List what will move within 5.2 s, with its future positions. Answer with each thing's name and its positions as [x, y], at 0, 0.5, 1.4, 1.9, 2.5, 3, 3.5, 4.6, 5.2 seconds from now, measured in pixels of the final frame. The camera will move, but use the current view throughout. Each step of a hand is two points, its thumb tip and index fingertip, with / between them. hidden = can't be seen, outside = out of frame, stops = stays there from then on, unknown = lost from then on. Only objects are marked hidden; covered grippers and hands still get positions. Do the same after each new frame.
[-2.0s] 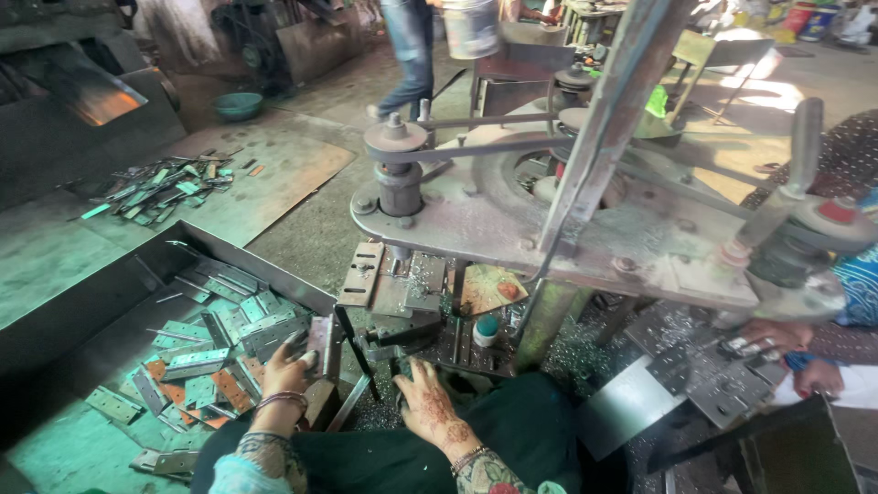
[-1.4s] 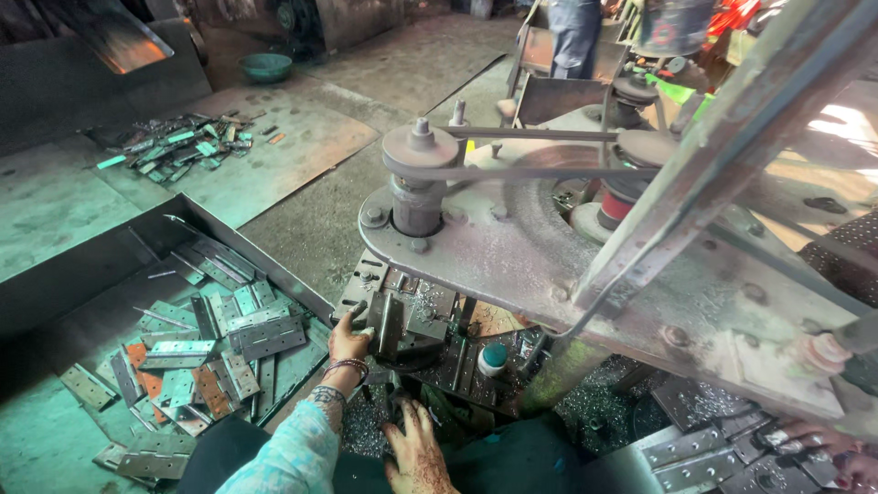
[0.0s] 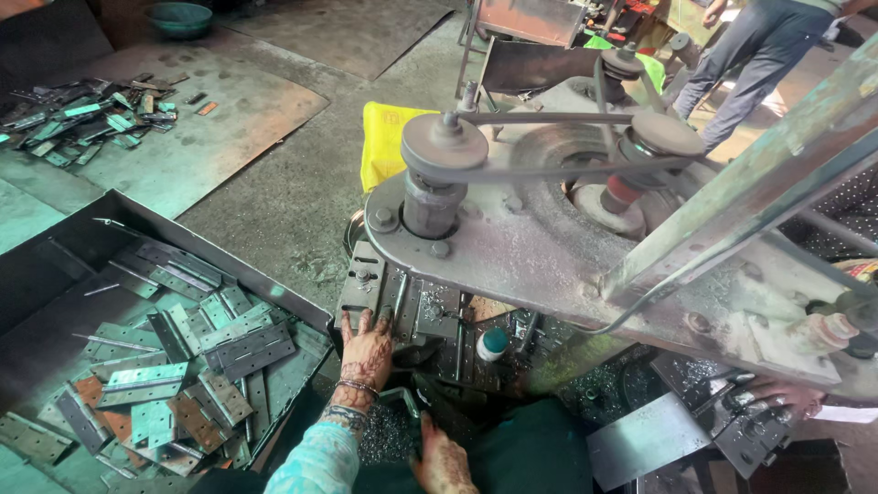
steel hinge: [399, 302] [401, 302] [403, 294] [400, 290] [400, 285] [403, 285] [400, 282] [400, 278] [401, 273]
bent metal lever with black wrapped grip: [421, 429] [419, 399] [419, 425] [414, 418] [412, 421] [415, 430] [411, 405] [411, 423] [417, 420]
left hand: [387, 338]/[390, 319] [387, 354]/[389, 329] [393, 328]/[396, 314] [389, 328]/[391, 304] [392, 320]/[393, 303] [395, 323]/[398, 300] [385, 324]/[392, 301] [383, 320]/[390, 303] [388, 293]/[393, 277]
right hand: [407, 453]/[427, 403] [414, 430]/[422, 393] [412, 463]/[426, 416] [410, 446]/[423, 391] [404, 453]/[417, 402] [405, 450]/[421, 402] [403, 437]/[419, 392] [405, 455]/[420, 403] [408, 456]/[422, 405]

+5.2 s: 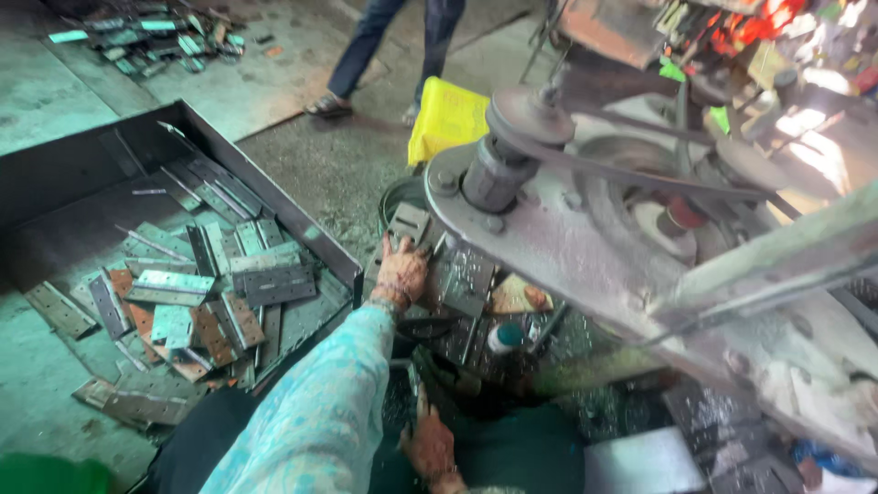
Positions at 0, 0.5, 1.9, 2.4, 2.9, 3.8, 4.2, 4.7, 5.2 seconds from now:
steel hinge: [435, 255] [434, 266] [451, 300] [425, 286] [430, 287] [428, 270] [432, 268] [429, 262] [433, 254]
bent metal lever with black wrapped grip: [418, 401] [423, 385] [427, 412] [427, 412] [412, 414] [418, 382] [412, 406] [413, 392] [417, 380]
left hand: [419, 272]/[425, 257] [418, 298]/[423, 283] [409, 283]/[418, 267] [413, 326]/[411, 300] [418, 317]/[422, 288] [414, 300]/[419, 284] [419, 297]/[422, 278] [416, 284]/[422, 267] [422, 271]/[429, 257]
right hand: [403, 434]/[426, 388] [411, 406]/[429, 371] [471, 325]/[479, 311] [422, 346]/[430, 307] [401, 439]/[427, 396] [410, 408]/[428, 366] [400, 437]/[424, 394] [400, 428]/[417, 388] [410, 411]/[424, 384]

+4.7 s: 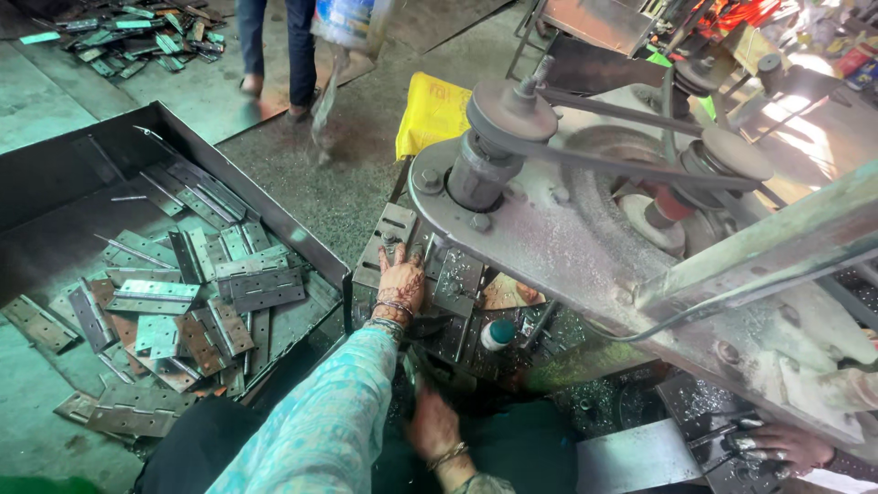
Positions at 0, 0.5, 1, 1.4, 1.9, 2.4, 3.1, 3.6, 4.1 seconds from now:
bent metal lever with black wrapped grip: [414, 383] [418, 371] [412, 397] [427, 379] [439, 390] stops
left hand: [415, 275]/[420, 257] [420, 262]/[427, 247] [421, 261]/[423, 248] [404, 313]/[400, 288] [366, 385]/[363, 360] [349, 379]/[342, 351] [341, 375]/[337, 357] stops
right hand: [402, 419]/[418, 379] [412, 402]/[425, 375] [402, 428]/[423, 385] [424, 388]/[431, 362] [462, 384]/[438, 355] [456, 382]/[433, 355] [458, 385]/[432, 361] [464, 392]/[442, 370] [461, 390]/[442, 371]

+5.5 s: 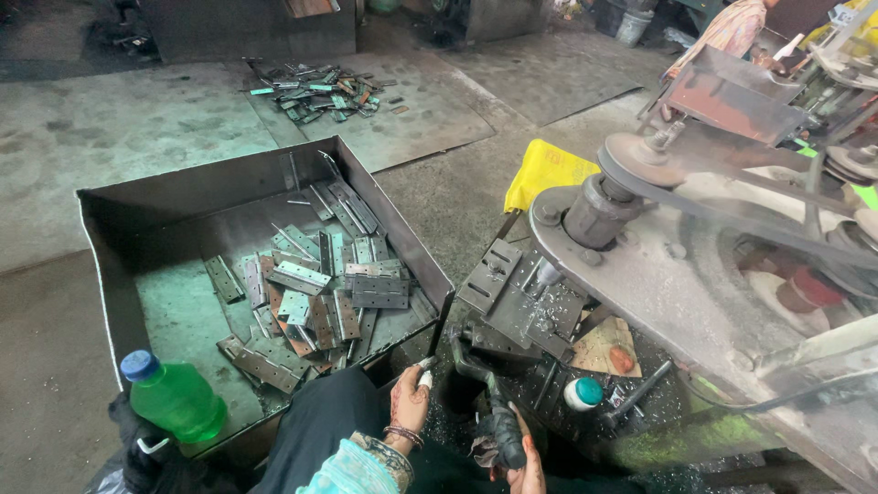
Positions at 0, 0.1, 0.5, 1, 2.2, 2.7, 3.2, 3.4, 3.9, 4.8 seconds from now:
bent metal lever with black wrapped grip: [503, 423] [503, 422] [503, 423] [502, 424] [478, 431] [481, 431] [485, 439] [494, 429] [500, 429] [503, 441]
right hand: [533, 434]/[516, 412] [534, 435]/[515, 410] [534, 433]/[516, 410] [531, 431]/[512, 410] [506, 448]/[481, 413] [503, 446]/[487, 417] [506, 448]/[489, 417] [516, 445]/[498, 411] [529, 442]/[508, 408] [519, 432]/[496, 400]

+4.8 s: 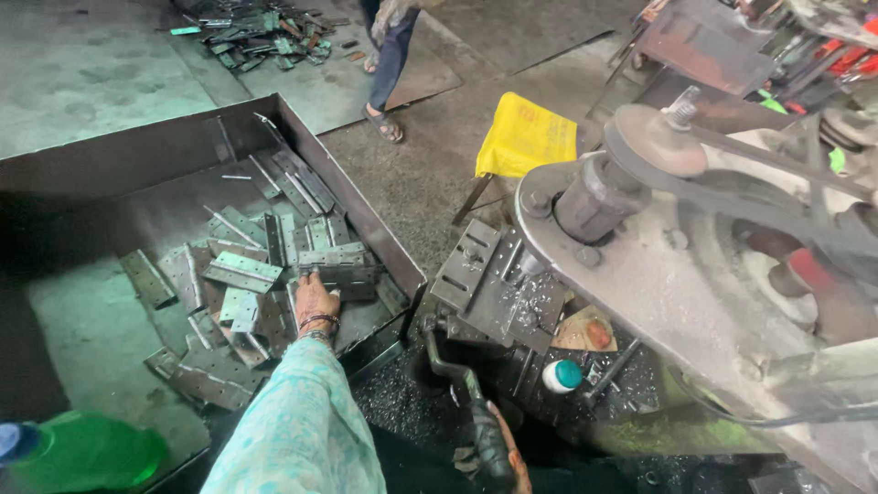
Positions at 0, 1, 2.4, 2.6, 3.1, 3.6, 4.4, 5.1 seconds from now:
dark steel hinge: [340, 277] [341, 273] [482, 293] [484, 290] [494, 296] [497, 291] [496, 291] [501, 278]
bent metal lever with black wrapped grip: [487, 432] [500, 425] [491, 433] [497, 431] [488, 408] [486, 398] [474, 429] [477, 421]
left hand: [336, 292]/[315, 272] [335, 281]/[300, 262] [456, 341]/[468, 325] [462, 331]/[464, 311] [479, 334]/[481, 307] [478, 315]/[487, 299] [488, 300]/[493, 286] [497, 285]/[505, 264]
right hand: [504, 425]/[477, 387] [523, 443]/[489, 401] [504, 433]/[485, 399] [505, 431]/[491, 397] [466, 452]/[490, 401] [469, 430]/[488, 392] [454, 458]/[477, 408] [456, 452]/[480, 405]

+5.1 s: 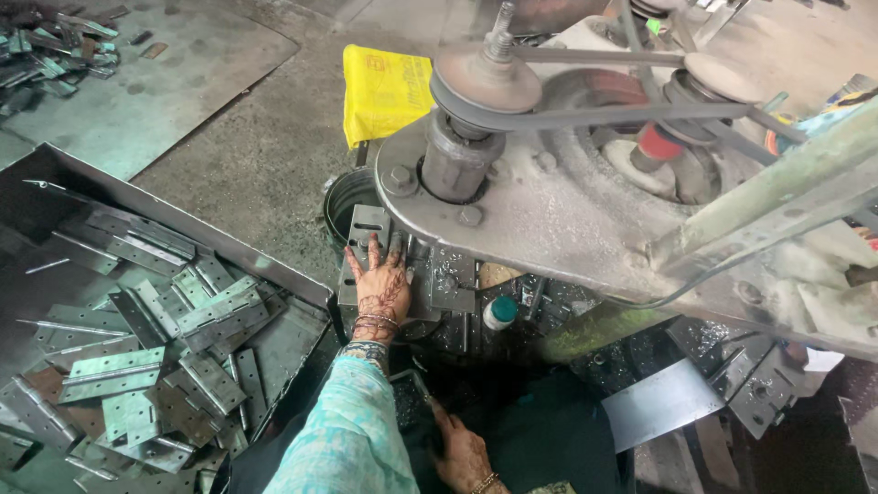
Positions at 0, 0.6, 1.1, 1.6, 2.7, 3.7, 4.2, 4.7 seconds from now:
dark steel hinge: [407, 261] [405, 271] [397, 301] [432, 321] [408, 277] [411, 265] [414, 247] hidden
bent metal lever with black wrapped grip: [434, 412] [430, 395] [420, 400] [444, 425] [431, 421] [432, 402] [436, 390] [432, 390]
left hand: [405, 272]/[404, 247] [402, 317]/[398, 301] [385, 342]/[390, 316] [387, 316]/[388, 295] [398, 323]/[400, 291] [401, 282]/[403, 269] [409, 284]/[408, 259] [364, 275]/[356, 247]
right hand: [426, 447]/[433, 392] [426, 427]/[425, 373] [415, 424]/[425, 379] [458, 338]/[466, 314] [426, 459]/[436, 394] [435, 443]/[436, 389] [436, 423]/[437, 378] [439, 433]/[435, 382]

